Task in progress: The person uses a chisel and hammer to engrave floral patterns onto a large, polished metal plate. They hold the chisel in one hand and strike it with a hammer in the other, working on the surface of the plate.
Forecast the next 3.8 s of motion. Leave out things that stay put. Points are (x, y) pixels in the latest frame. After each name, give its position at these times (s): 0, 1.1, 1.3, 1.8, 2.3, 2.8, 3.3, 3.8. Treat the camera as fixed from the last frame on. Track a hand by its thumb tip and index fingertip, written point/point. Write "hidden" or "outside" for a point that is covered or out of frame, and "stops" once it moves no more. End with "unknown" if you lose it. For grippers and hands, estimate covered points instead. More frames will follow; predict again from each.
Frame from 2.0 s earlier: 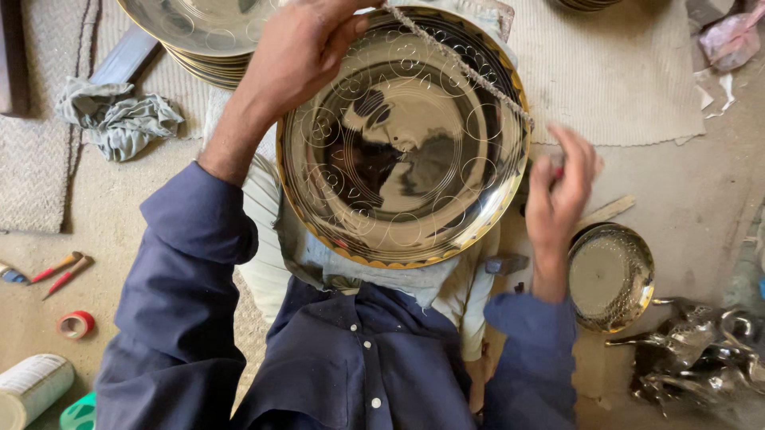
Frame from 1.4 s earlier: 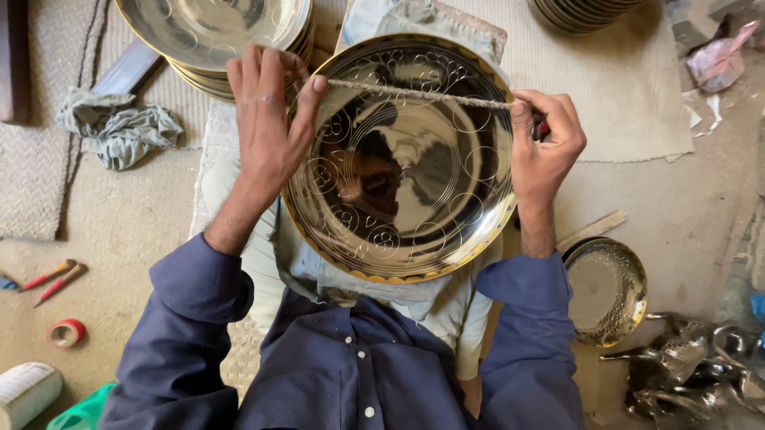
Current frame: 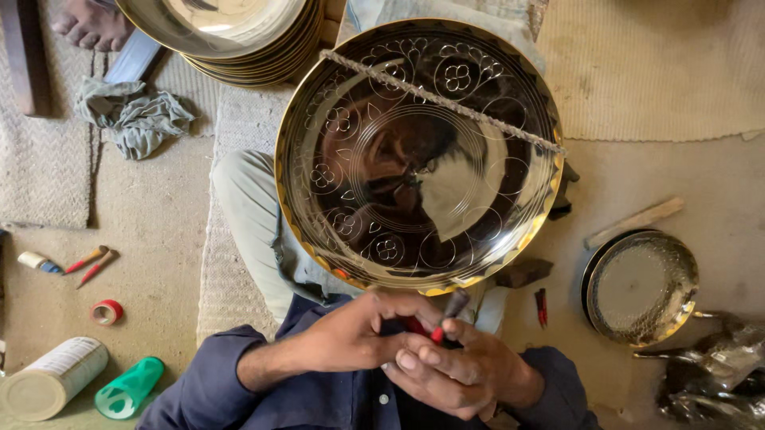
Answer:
small chisel with red band: (440, 330) (392, 226) (396, 229) (405, 237) (404, 238) (390, 230) (370, 234) (374, 237)
dark wooden mallet stick: (521, 274) (640, 264) (641, 277) (521, 260) (501, 245) (483, 232) (466, 221) (468, 218)
left hand: (428, 341)/(435, 328) (392, 246)/(401, 206) (390, 247)/(407, 207) (393, 252)/(421, 215) (394, 254)/(417, 212) (387, 245)/(392, 202) (380, 249)/(367, 210) (383, 248)/(369, 213)
right hand: (420, 337)/(392, 361) (602, 316)/(603, 282) (573, 339)/(589, 289) (519, 316)/(553, 263) (529, 296)/(543, 241) (536, 278)/(504, 214) (544, 271)/(494, 215) (536, 272)/(513, 197)

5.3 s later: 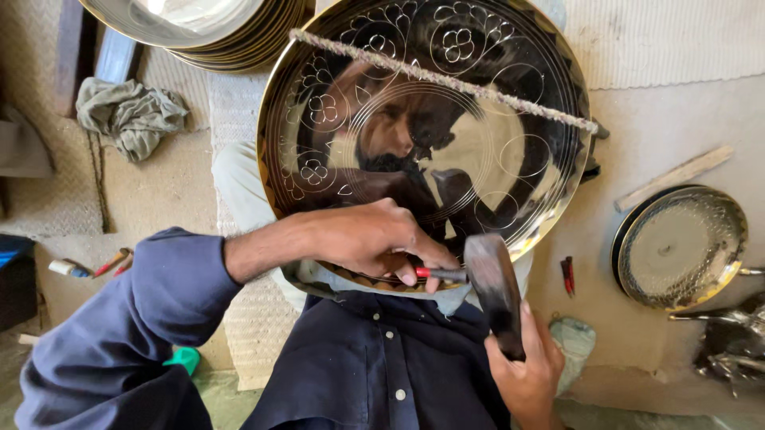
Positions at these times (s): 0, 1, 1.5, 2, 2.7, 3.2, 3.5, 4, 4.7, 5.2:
small chisel with red band: (435, 274) (368, 219) (356, 227) (348, 228) (356, 230) (381, 226) (402, 226) (430, 239) (374, 221) (369, 223)
dark wooden mallet stick: (498, 294) (531, 180) (447, 197) (443, 151) (441, 190) (483, 209) (603, 160) (560, 244) (542, 223) (464, 196)
left hand: (410, 277)/(468, 267) (370, 238)/(362, 188) (369, 235)/(347, 199) (369, 234)/(332, 214) (372, 235)/(341, 209) (389, 242)/(379, 200) (396, 246)/(408, 197) (407, 253)/(451, 217) (384, 236)/(369, 188) (376, 236)/(358, 191)
right hand: (495, 335)/(526, 305) (537, 276)/(565, 176) (533, 225)/(470, 151) (556, 193)/(470, 113) (537, 216)/(458, 154) (574, 243)/(507, 178) (565, 261)/(601, 154) (538, 307)/(564, 243) (535, 283)/(572, 226) (530, 232)/(490, 158)

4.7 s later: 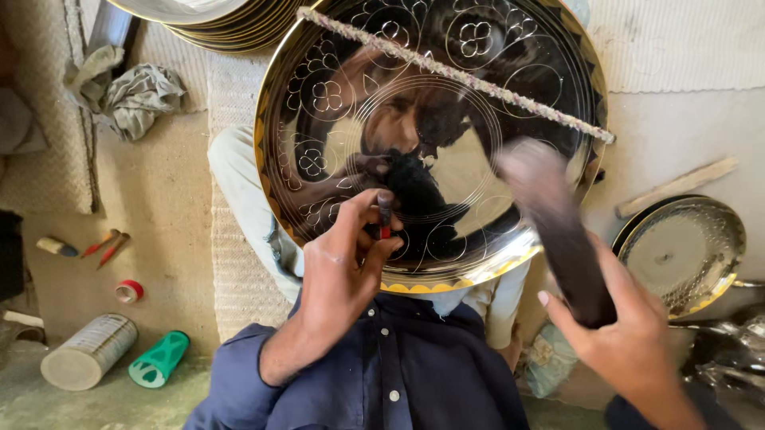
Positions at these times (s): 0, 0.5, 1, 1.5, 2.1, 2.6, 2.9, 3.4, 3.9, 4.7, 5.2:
small chisel with red band: (385, 223) (379, 225) (373, 225) (377, 232) (423, 229) (454, 271) (451, 280) (452, 273) (449, 275) (405, 210) (399, 213)
dark wooden mallet stick: (559, 233) (482, 203) (463, 189) (475, 201) (526, 215) (563, 299) (511, 301) (616, 357) (583, 319) (606, 258) (662, 158)
left hand: (395, 240)/(382, 189) (385, 239)/(370, 191) (392, 237)/(358, 208) (393, 237)/(361, 213) (415, 247)/(436, 207) (430, 274)/(489, 262) (429, 287)/(478, 284) (432, 280)/(489, 278) (427, 277)/(480, 280) (413, 230)/(409, 178) (410, 230)/(398, 183)
right hand: (547, 294)/(592, 239) (548, 244)/(514, 166) (564, 239)/(480, 161) (554, 234)/(492, 140) (571, 273)/(562, 190) (534, 325)/(573, 292) (509, 324)/(555, 307) (528, 325)/(616, 334) (508, 317)/(542, 306) (529, 282)/(594, 254) (577, 252)/(607, 213)

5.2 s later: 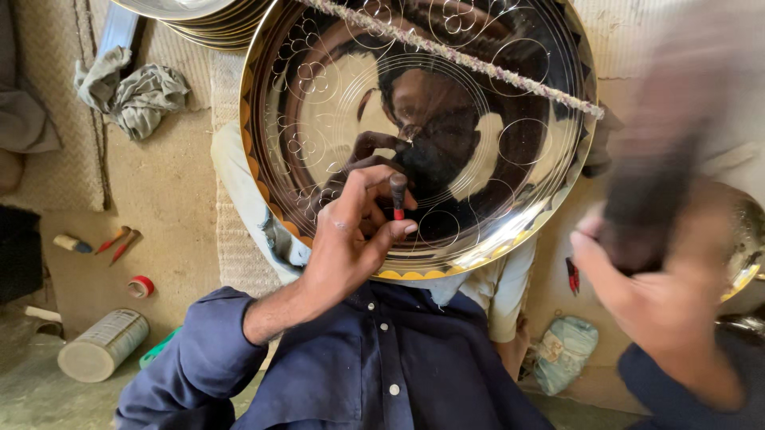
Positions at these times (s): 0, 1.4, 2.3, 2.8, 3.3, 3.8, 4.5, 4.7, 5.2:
small chisel with red band: (398, 205) (457, 253) (454, 238) (401, 194) (401, 204) (391, 201) (317, 179) (363, 189) (385, 180)
dark wooden mallet stick: (661, 143) (532, 276) (642, 292) (550, 239) (598, 149) (505, 173) (572, 139) (565, 142) (534, 144)
left hand: (410, 222)/(396, 175) (433, 259)/(498, 251) (412, 235)/(484, 224) (415, 213)/(410, 169) (411, 220)/(397, 177) (405, 212)/(384, 181) (350, 188)/(300, 158) (384, 198)/(348, 162) (401, 187)/(374, 162)
right hand: (577, 242)/(607, 200) (514, 308)/(562, 283) (553, 301)/(652, 282) (553, 282)/(587, 239) (582, 231)/(596, 178) (609, 232)/(539, 160) (629, 207)/(632, 121) (619, 203)/(621, 121) (612, 205)/(589, 124)

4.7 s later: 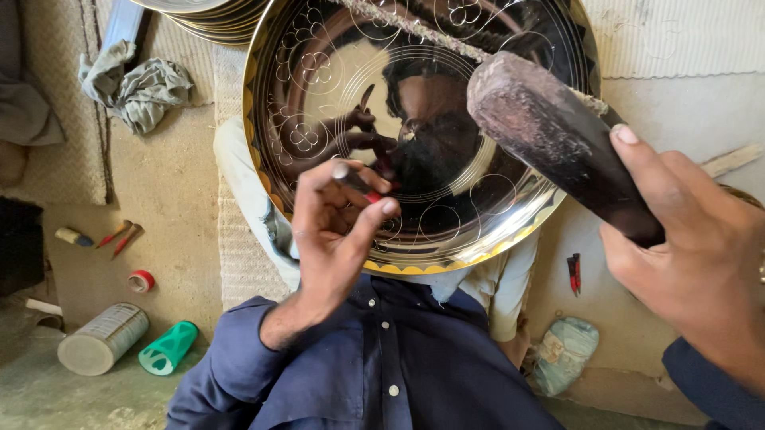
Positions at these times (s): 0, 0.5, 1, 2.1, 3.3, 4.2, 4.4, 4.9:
small chisel with red band: (365, 190) (386, 181) (391, 182) (440, 187) (438, 179) (405, 185) (405, 185) (398, 190)
dark wooden mallet stick: (565, 146) (535, 147) (511, 148) (537, 170) (580, 185) (566, 126) (602, 105) (487, 151)
left hand: (385, 199)/(350, 163) (403, 189)/(376, 163) (405, 191)/(384, 165) (434, 202)/(450, 163) (428, 195)/(446, 146) (409, 193)/(409, 162) (408, 192)/(405, 160) (407, 196)/(392, 161)
right hand: (618, 207)/(621, 127) (611, 208)/(589, 129) (619, 203)/(557, 130) (595, 223)/(575, 153) (614, 231)/(632, 175) (614, 211)/(627, 148) (618, 205)/(609, 159) (610, 200)/(540, 113)

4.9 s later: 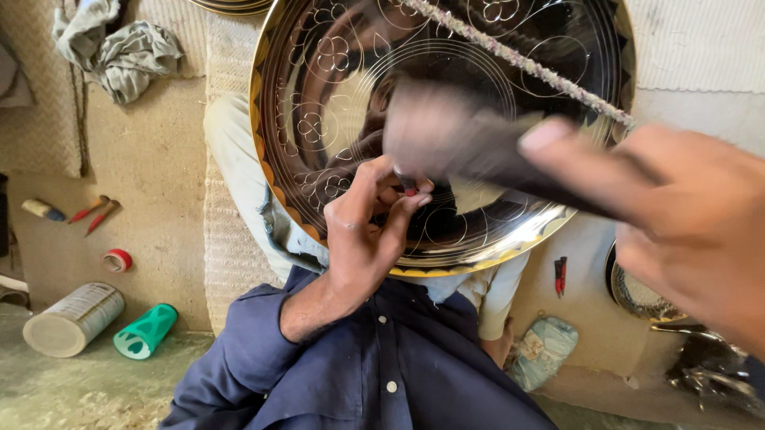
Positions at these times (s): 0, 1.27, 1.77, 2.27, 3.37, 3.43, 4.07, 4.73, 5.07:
large engraved gold-rimmed metal plate: (442, 102) (472, 103) (458, 101) (470, 89) (470, 89) (471, 89) (474, 89) (468, 93) (461, 95)
braided cord: (506, 54) (506, 54) (625, 17) outside (504, 20) (505, 22) (500, 37) (506, 22) (513, 24)
small chisel with red band: (409, 188) (370, 164) hidden hidden outside outside outside outside outside
dark wooden mallet stick: (508, 153) (653, 205) (758, 111) outside (757, 80) (760, 84) (743, 146) outside outside
left hand: (416, 194)/(406, 157) (376, 141)/(379, 138) unknown
right hand: (627, 212)/(573, 120) (549, 225)/(656, 210) (645, 157)/(732, 99) (677, 119)/(762, 65) (642, 131)/(724, 104) (647, 139)/(735, 111) (619, 161)/(726, 131) (651, 119)/outside (658, 110)/outside

